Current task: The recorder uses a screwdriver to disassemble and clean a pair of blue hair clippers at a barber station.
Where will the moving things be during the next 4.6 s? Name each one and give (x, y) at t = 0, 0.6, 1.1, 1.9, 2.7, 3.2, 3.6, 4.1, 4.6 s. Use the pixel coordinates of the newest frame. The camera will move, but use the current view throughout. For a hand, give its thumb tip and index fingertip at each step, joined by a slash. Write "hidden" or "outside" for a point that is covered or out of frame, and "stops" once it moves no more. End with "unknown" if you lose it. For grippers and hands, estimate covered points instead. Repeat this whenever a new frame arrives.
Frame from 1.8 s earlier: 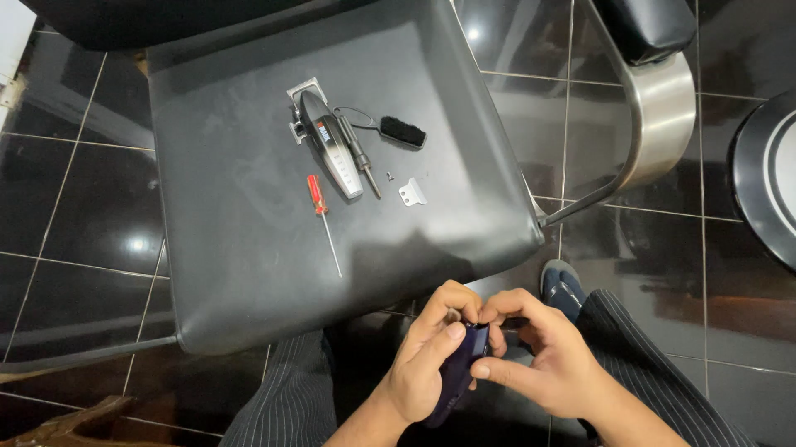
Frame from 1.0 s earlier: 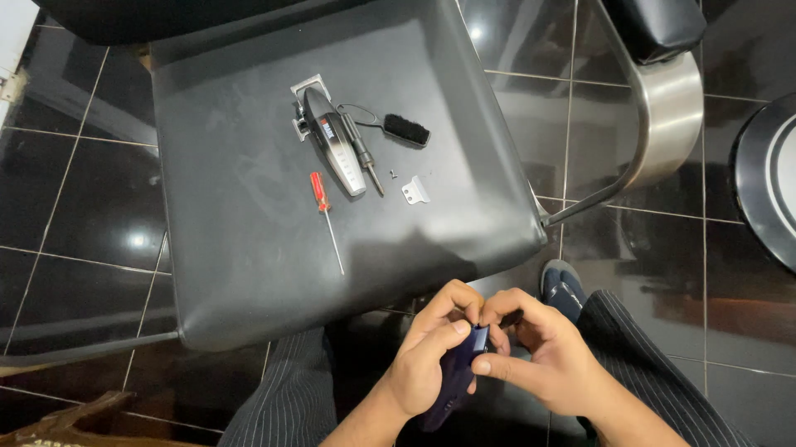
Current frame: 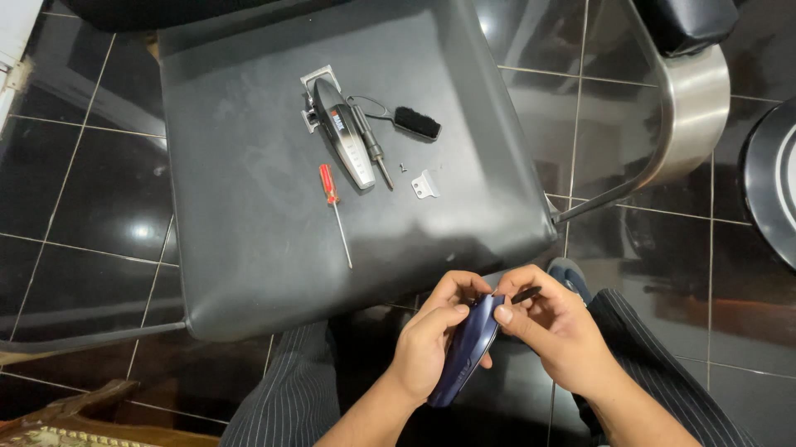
blue hair clipper: (466, 350) (477, 343) (480, 340) (481, 333) (474, 335) (472, 335) (477, 335) (472, 337) (480, 318)
left hand: (459, 306)/(489, 291) (478, 303)/(498, 305) (468, 310)/(489, 294) (494, 324)/(479, 281) (497, 323)/(471, 285) (491, 313)/(470, 285) (489, 301)/(486, 289) (475, 294)/(502, 294) (491, 326)/(494, 269)
right hand: (501, 313)/(500, 301) (511, 296)/(506, 290) (511, 296)/(503, 282) (504, 292)/(493, 277) (489, 300)/(478, 279) (488, 303)/(477, 279) (493, 301)/(487, 282) (495, 298)/(493, 283) (504, 286)/(504, 276)

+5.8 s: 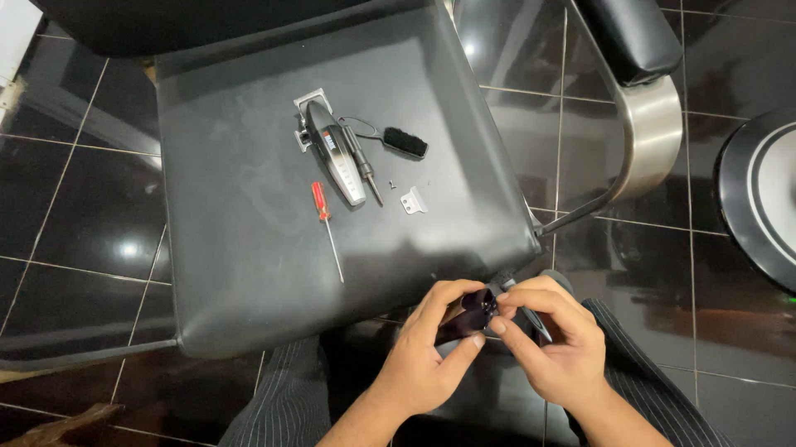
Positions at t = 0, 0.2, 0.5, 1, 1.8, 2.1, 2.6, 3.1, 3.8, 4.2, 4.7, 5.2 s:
blue hair clipper: (465, 315) (468, 319) (460, 321) (458, 324) (460, 328) (454, 327) (453, 335) (458, 337) (463, 338) (462, 336) (460, 349) (463, 350)
small black cleaning brush: (530, 318) (533, 321) (518, 348) (504, 338) (501, 345) (501, 343) (491, 346) (518, 349) (487, 354) (493, 348) (501, 347) (484, 355)
left hand: (477, 337)/(479, 287) (476, 338)/(476, 301) (467, 334)/(467, 302) (462, 336)/(464, 305) (463, 340)/(462, 307) (465, 339)/(458, 307) (476, 349)/(456, 311) (468, 341)/(460, 312) (467, 354)/(465, 314) (473, 350)/(462, 309) (505, 369)/(466, 331) (504, 374)/(477, 339)
right hand: (494, 325)/(504, 300) (507, 326)/(521, 303) (556, 338)/(546, 328) (525, 333)/(508, 335) (531, 331)/(511, 327) (528, 346)/(513, 338) (497, 362)/(491, 355) (548, 347)/(529, 344) (500, 385)/(494, 378) (517, 370)/(510, 366) (528, 343)/(540, 327) (498, 367)/(494, 368)

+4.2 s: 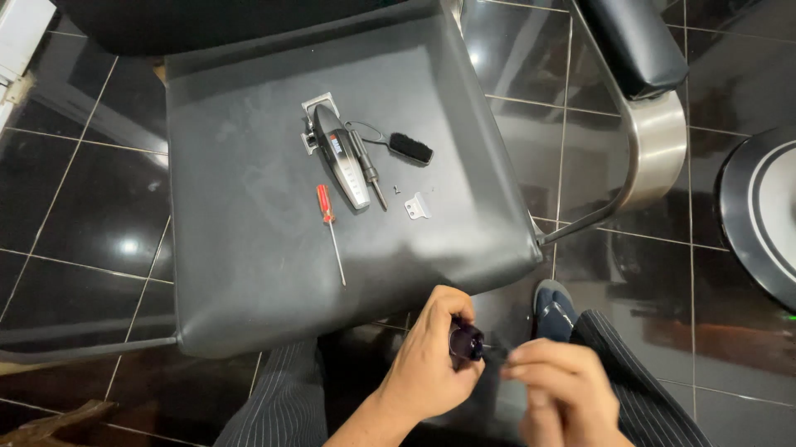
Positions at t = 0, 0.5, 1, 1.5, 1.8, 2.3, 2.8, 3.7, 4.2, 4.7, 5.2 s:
small black cleaning brush: (496, 355) (504, 355) (487, 361) (513, 354) (516, 357) (522, 363) (512, 344) (516, 358) (519, 366) (507, 361) (520, 380)
left hand: (475, 357)/(466, 315) (507, 376)/(470, 337) (506, 382)/(479, 345) (507, 384)/(489, 345) (500, 363)/(478, 332) (500, 365)/(482, 342) (492, 359)/(481, 335) (493, 341)/(465, 330) (486, 359)/(471, 336) (477, 362)/(471, 341) (482, 349)/(467, 335)
right hand: (519, 377)/(512, 374) (531, 352)/(543, 336) (501, 374)/(497, 375) (504, 348)/(506, 336) (493, 353)/(492, 343) (498, 351)/(495, 340) (505, 348)/(499, 341) (482, 370)/(485, 365) (494, 355)/(489, 344) (512, 352)/(507, 344) (496, 359)/(501, 354)

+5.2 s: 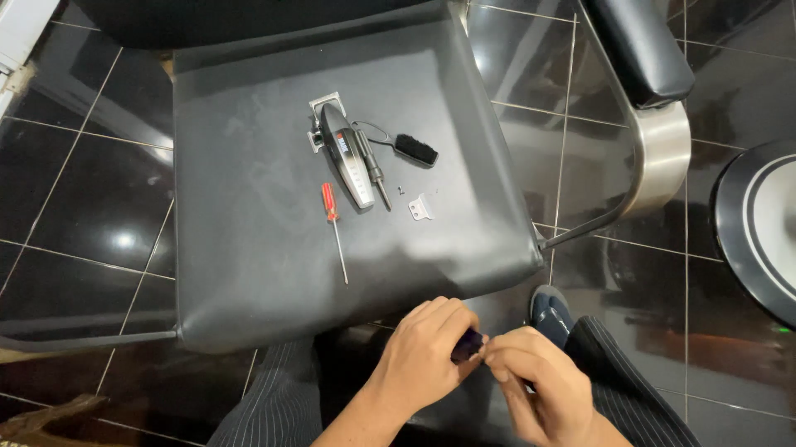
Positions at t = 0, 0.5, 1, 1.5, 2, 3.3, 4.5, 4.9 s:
small black cleaning brush: (522, 379) (523, 360) (523, 358) (522, 359) (523, 362) (526, 354) (522, 354) (521, 364)
right hand: (498, 358)/(503, 353) (506, 347)/(505, 338) (505, 343)/(504, 337) (505, 344)/(503, 334) (501, 347)/(498, 339) (496, 340)/(497, 330) (506, 340)/(503, 334) (526, 344)/(517, 340)

